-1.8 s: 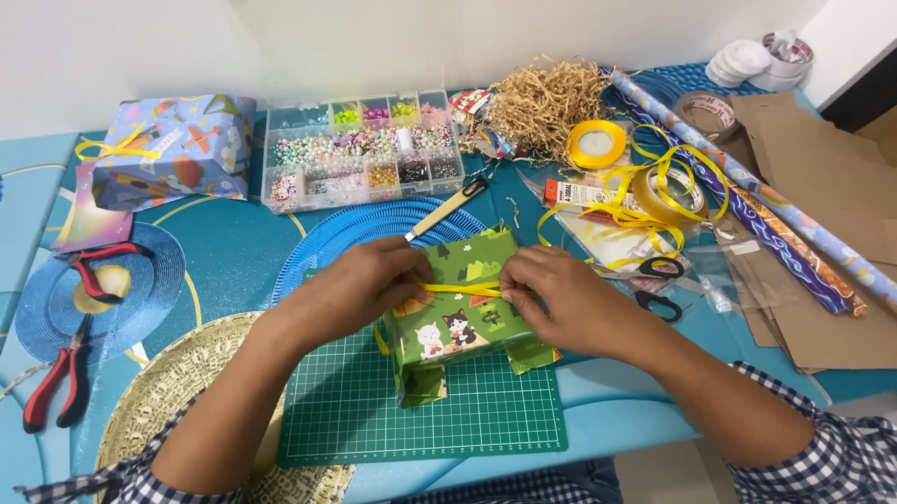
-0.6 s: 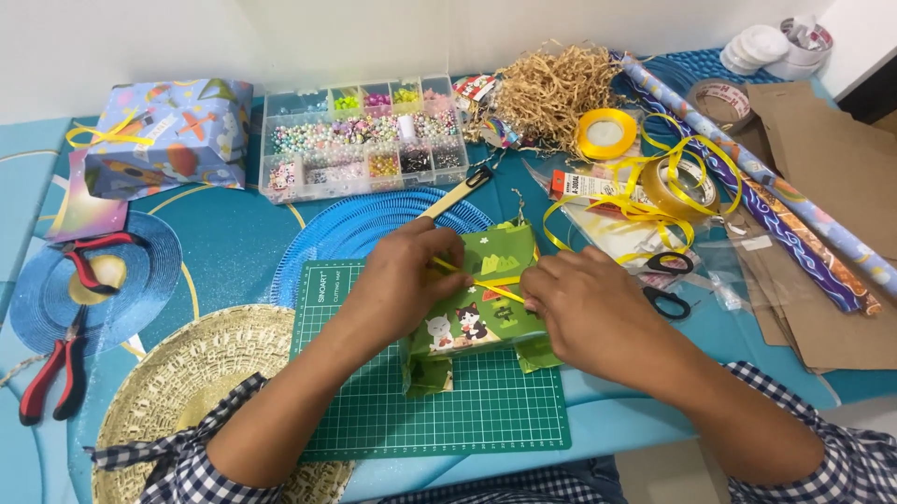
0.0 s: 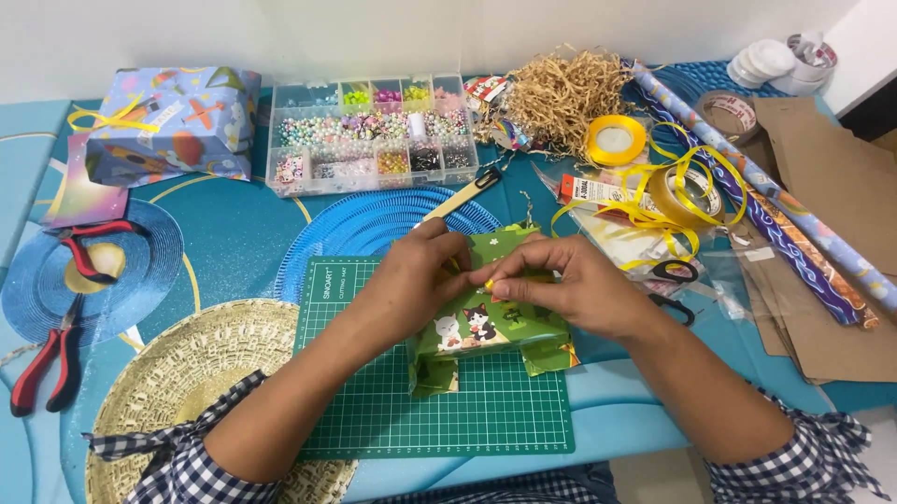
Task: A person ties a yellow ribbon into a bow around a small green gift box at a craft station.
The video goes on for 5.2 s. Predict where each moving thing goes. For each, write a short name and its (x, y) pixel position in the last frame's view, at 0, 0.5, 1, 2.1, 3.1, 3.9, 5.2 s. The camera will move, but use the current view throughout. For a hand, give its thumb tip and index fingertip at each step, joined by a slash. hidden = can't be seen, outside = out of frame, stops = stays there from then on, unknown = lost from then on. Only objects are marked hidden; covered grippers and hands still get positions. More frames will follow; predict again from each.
left hand: (474, 278)/(469, 270) (469, 275)/(470, 270) (465, 275)/(468, 268) (478, 272)/(486, 273) (494, 280)/(497, 255) (485, 267)/(494, 269) (477, 274)/(479, 271)
right hand: (490, 295)/(483, 293) (499, 302)/(493, 300) (491, 287)/(488, 283) (493, 278)/(493, 272) (497, 279)/(493, 272) (487, 286)/(496, 275) (491, 274)/(498, 272)

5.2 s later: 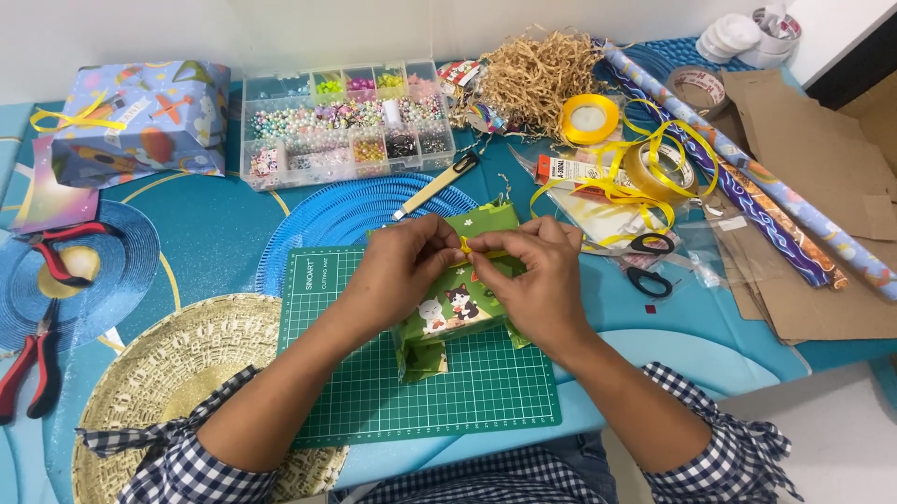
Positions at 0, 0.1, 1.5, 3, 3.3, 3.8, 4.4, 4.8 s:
left hand: (456, 253)/(458, 251) (456, 253)/(459, 251) (462, 252)/(467, 254) (461, 261)/(465, 260) (458, 262)/(463, 262) (450, 247)/(461, 250) (444, 235)/(452, 237) (440, 228)/(447, 227)
right hand: (470, 253)/(476, 250) (469, 253)/(471, 250) (468, 266)/(483, 263) (473, 263)/(476, 260) (473, 270)/(471, 270) (477, 269)/(473, 274) stops

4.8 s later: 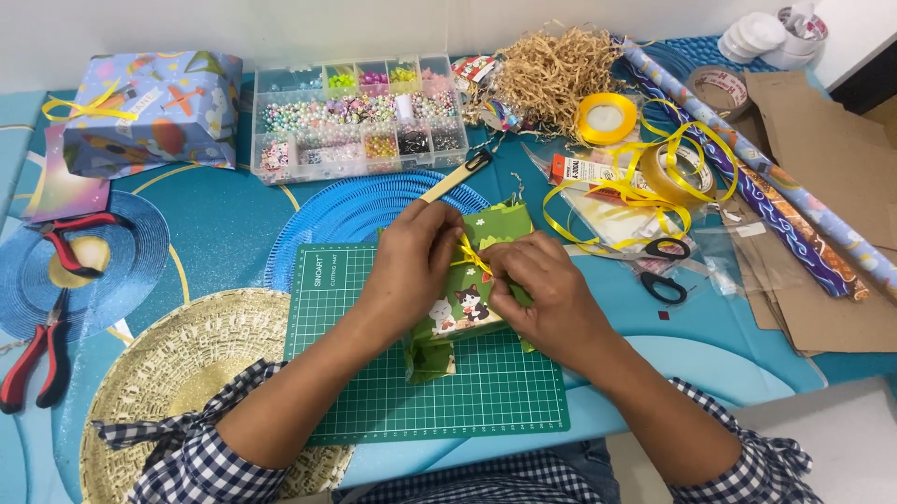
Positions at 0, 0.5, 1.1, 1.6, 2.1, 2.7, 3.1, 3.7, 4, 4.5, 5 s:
green patterned gift box: (471, 280) (471, 280) (471, 280) (470, 279) (469, 279) (468, 280) (470, 280) (469, 282) (470, 282) (458, 280) (453, 288)
yellow ribbon piece: (471, 258) (473, 265) (468, 266) (464, 266) (471, 271) (480, 277) (477, 277) (474, 272) (474, 273) (462, 254) (447, 271)
left hand: (453, 228)/(459, 227) (462, 243)/(475, 246) (459, 249)/(474, 245) (459, 244)/(473, 243) (467, 264)/(468, 260) (469, 268)/(467, 266) (474, 271)/(467, 269) (467, 266)/(462, 265) (462, 265)/(463, 262) (436, 217)/(445, 211) (451, 298)/(427, 284)
right hand: (493, 276)/(491, 280) (499, 284)/(492, 284) (473, 279)/(465, 266) (489, 277)/(473, 276) (496, 276)/(484, 285) (495, 283)/(498, 282) (493, 277)/(494, 276) (502, 278)/(506, 281) (505, 280)/(507, 282) (489, 271)/(492, 273) (466, 255)/(453, 250)

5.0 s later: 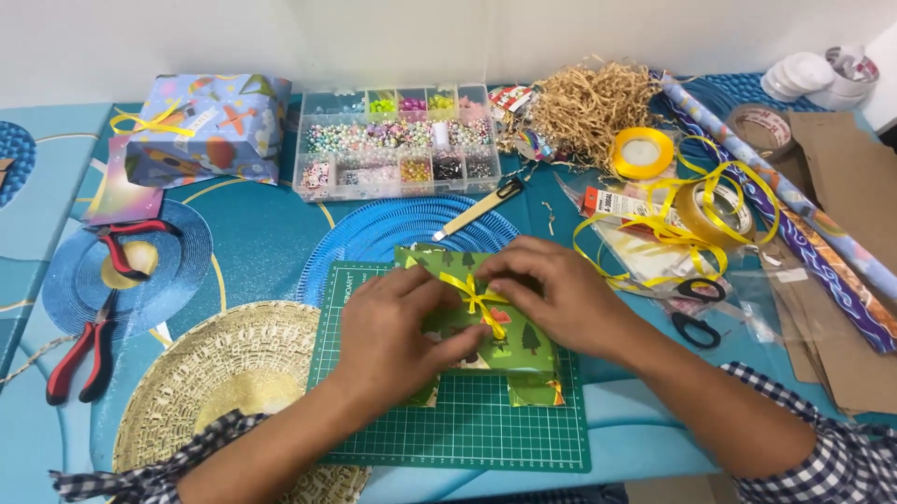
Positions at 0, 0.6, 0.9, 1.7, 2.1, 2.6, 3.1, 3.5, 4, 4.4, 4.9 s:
left hand: (476, 326)/(453, 310) (470, 309)/(463, 316) (471, 311)/(462, 319) (479, 334)/(487, 327) (477, 339)/(483, 331) (474, 337)/(484, 330) (457, 330)/(469, 325) (453, 328)/(469, 326) (451, 327)/(468, 331) (394, 286)/(421, 270) (440, 390)/(415, 215)
right hand: (494, 284)/(480, 278) (477, 298)/(471, 298) (475, 291)/(472, 294) (468, 296)/(485, 277) (472, 289)/(477, 291) (474, 280)/(480, 288) (468, 285)/(477, 283) (471, 284)/(477, 282) (472, 282)/(479, 281) (554, 243)/(524, 218) (531, 384)/(548, 233)

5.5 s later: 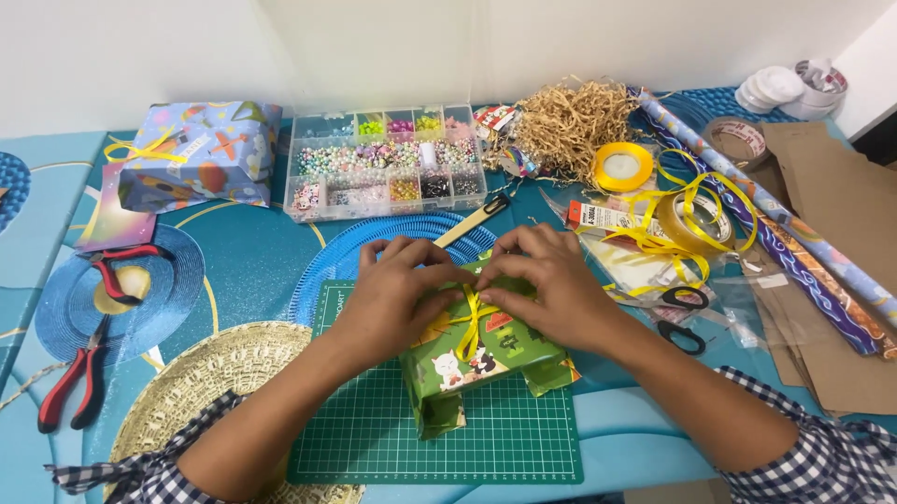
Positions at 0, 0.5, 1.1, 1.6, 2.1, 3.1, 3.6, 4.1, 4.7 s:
green patterned gift box: (479, 332) (481, 332) (481, 329) (409, 312) (147, 118) (143, 110) (77, 302) (156, 213) (174, 129)
yellow ribbon piece: (474, 315) (476, 312) (476, 313) (411, 303) (135, 78) (114, 78) (102, 317) (178, 232) (166, 124)
left hand: (458, 293)/(466, 283) (440, 279)/(459, 265) (448, 410)/(404, 253) (297, 411)/(126, 284) (302, 414)/(259, 378) (304, 429)/(283, 393) (63, 444)/outside (147, 298)/(144, 279) (203, 171)/(224, 163)
right hand: (483, 295)/(484, 288) (509, 285)/(504, 276) (539, 376)/(497, 250) (468, 373)/(462, 241) (210, 162)/(193, 19) (186, 134)/(169, 30) (232, 296)/(101, 259) (279, 183)/(195, 78) (232, 174)/(289, 166)

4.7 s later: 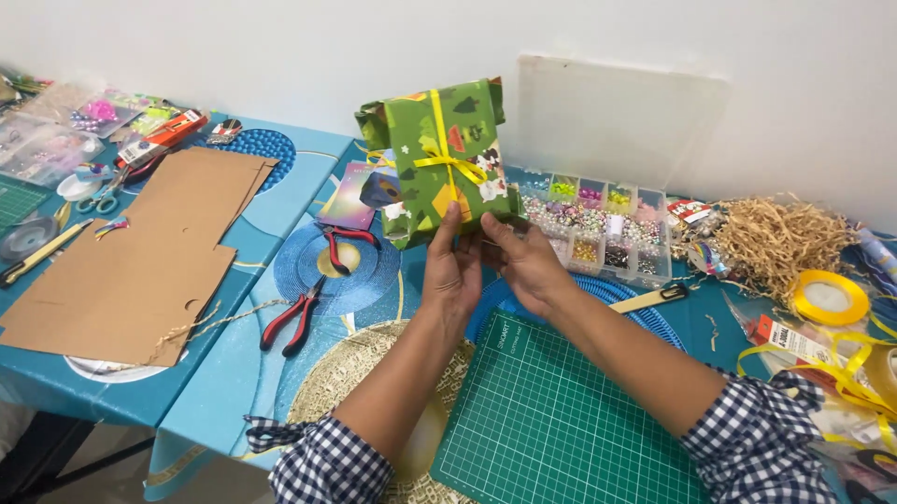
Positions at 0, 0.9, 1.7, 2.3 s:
green patterned gift box: (442, 161) (431, 140) stops
yellow ribbon piece: (447, 158) (430, 118) stops
left hand: (458, 198)/(457, 194) (501, 277)/(491, 271) (355, 212)/(356, 212) (355, 170)/(351, 164)
right hand: (479, 207)/(499, 208) (466, 109)/(497, 132) (506, 149)/(514, 151) (469, 206)/(480, 181)

